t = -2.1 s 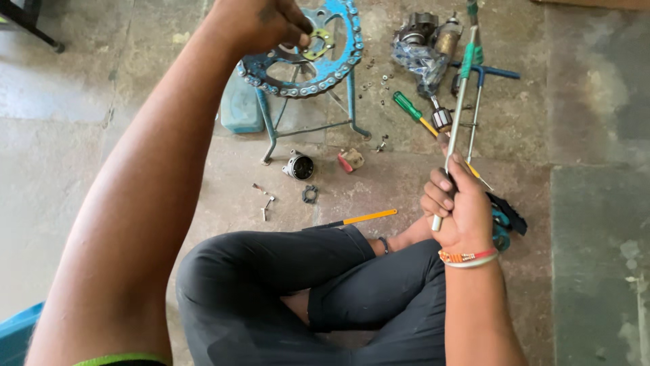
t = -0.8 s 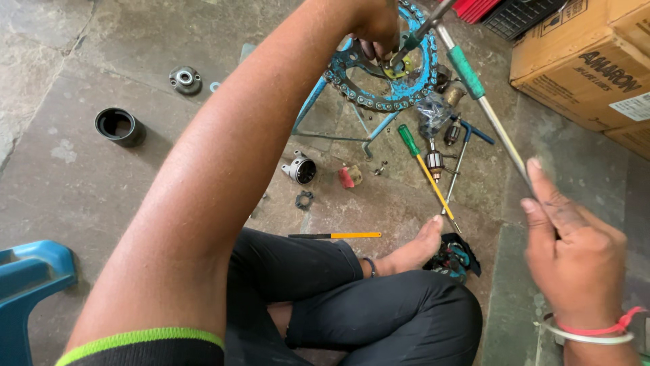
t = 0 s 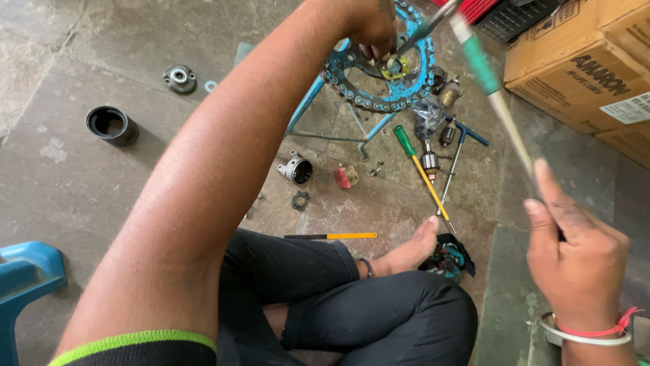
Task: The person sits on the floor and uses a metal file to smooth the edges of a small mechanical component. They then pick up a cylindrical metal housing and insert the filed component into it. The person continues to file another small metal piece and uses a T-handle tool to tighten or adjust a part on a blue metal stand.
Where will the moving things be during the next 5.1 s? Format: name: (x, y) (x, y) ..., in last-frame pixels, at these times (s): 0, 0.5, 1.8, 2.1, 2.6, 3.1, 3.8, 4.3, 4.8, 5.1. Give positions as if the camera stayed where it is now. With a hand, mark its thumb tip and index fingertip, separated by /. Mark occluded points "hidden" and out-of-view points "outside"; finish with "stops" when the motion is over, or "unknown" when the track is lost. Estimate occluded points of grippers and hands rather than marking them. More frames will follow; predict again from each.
green-grip T-handle wrench: (502, 110) (499, 101) (512, 98) (492, 102) (494, 98) (496, 99) (515, 94) (515, 95) (507, 94) (479, 100)
left hand: (384, 54)/(385, 52) (386, 50)/(380, 51) (385, 49)/(390, 44) (383, 47)/(388, 42) (375, 55)/(393, 44) stops
right hand: (527, 202)/(538, 163) (528, 197)/(538, 162) (536, 190)/(548, 155) (530, 191)/(539, 154) (532, 190)/(540, 153) (533, 189)/(543, 155) (539, 189)/(551, 150) (537, 190)/(548, 151) (534, 188)/(543, 155) (526, 190)/(535, 151)

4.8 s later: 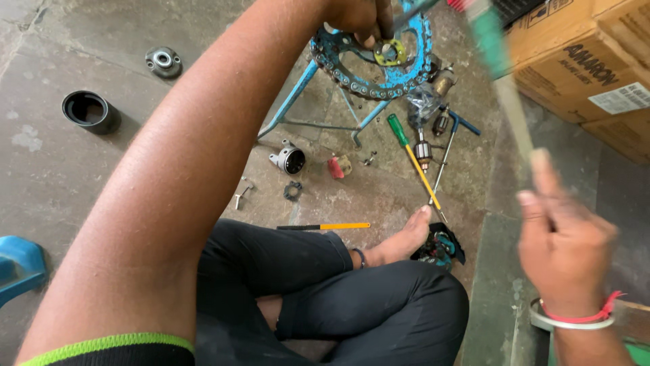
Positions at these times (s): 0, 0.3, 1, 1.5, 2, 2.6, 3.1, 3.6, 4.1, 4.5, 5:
green-grip T-handle wrench: (510, 98) (481, 102) (547, 220) (463, 345) stops
yellow brush holder plate: (389, 52) (386, 55) (388, 40) (398, 210) (388, 259) (380, 239) (382, 222) (382, 221) (384, 227) (355, 203) (321, 183)
orange and black hacksaw blade: (323, 227) (323, 227) (323, 227) (323, 227) (323, 227) (323, 227) (323, 227) (323, 227) (323, 227) (323, 227) (298, 255)
left hand: (372, 47)/(387, 34) (369, 46)/(389, 34) (389, 50)/(383, 31) (366, 194)/(385, 210) (362, 238)/(378, 255) (362, 220)/(374, 244) (362, 232)/(361, 211) (358, 225)/(359, 210) (358, 223)/(364, 212) (335, 198)/(337, 184) (308, 171)/(315, 163)
right hand: (528, 190)/(539, 157) (520, 191)/(532, 153) (526, 281)/(526, 268) (437, 335)/(441, 332) (456, 318)/(473, 305) (387, 250)/(390, 215) (380, 232)/(395, 213) (382, 236)/(394, 214) (382, 243)/(398, 215) (371, 234)/(384, 204) (308, 258)/(307, 244)

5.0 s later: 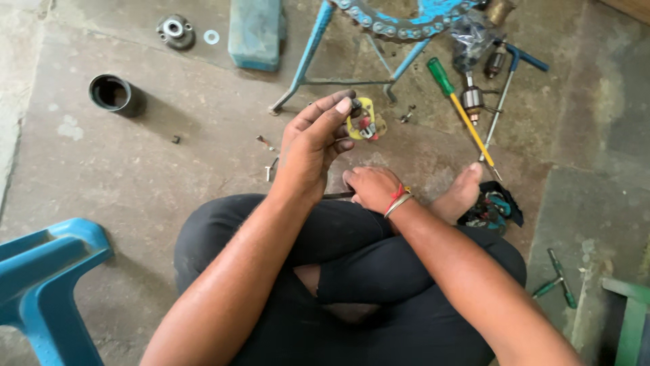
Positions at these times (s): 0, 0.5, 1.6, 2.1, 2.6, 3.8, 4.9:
yellow brush holder plate: (361, 118) (369, 121) (345, 104) (351, 115) (355, 115) (357, 112) (345, 110)
orange and black hacksaw blade: (343, 195) (360, 186) (375, 126) (376, 124) (384, 126) (372, 119) (376, 155)
left hand: (344, 106)/(352, 94) (348, 108)/(358, 100) (325, 94)/(333, 81) (332, 101)/(340, 97) (334, 103)/(342, 97) (345, 98)/(346, 89) (327, 94)/(337, 89)
right hand: (355, 198)/(353, 184) (346, 186)/(345, 182) (375, 147)/(372, 107) (383, 146)/(371, 112) (390, 143)/(379, 110) (384, 135)/(371, 102) (379, 163)/(375, 157)

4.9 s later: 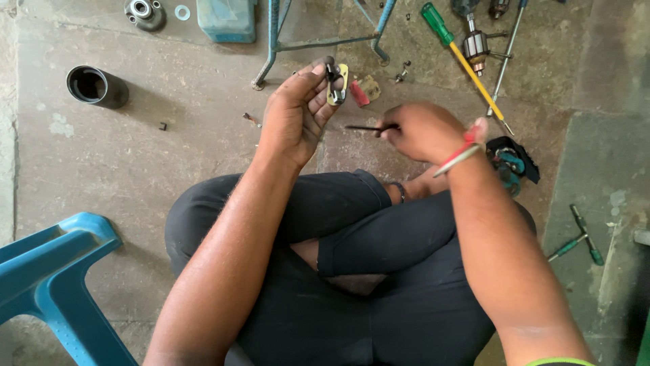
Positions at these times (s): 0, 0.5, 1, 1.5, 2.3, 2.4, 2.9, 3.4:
yellow brush holder plate: (337, 84) (285, 77) (261, 78) (269, 63) (302, 121) (307, 117) hidden hidden
orange and black hacksaw blade: (384, 128) (363, 146) (388, 138) stops
silver cylindrical metal housing: hidden (302, 94) (302, 94) (302, 94) (320, 91) (329, 93) (345, 105) (329, 106)
small black notched ring: (321, 129) (321, 129) (327, 120) (334, 112) (326, 94) (338, 99) hidden hidden
left hand: (314, 69)/(327, 62) (272, 50)/(278, 41) (246, 52)/(239, 34) (243, 49)/(247, 33) (299, 54)/(316, 82) (313, 54)/(328, 84) (334, 63)/(337, 100) (320, 73)/(318, 95)
right hand: (385, 137)/(382, 130) (360, 143)/(353, 127) (335, 143)/(337, 138) (333, 120)/(335, 106) (309, 107)/(324, 62) (327, 103)/(341, 65) (339, 95)/(353, 90) (346, 108)/(349, 89)

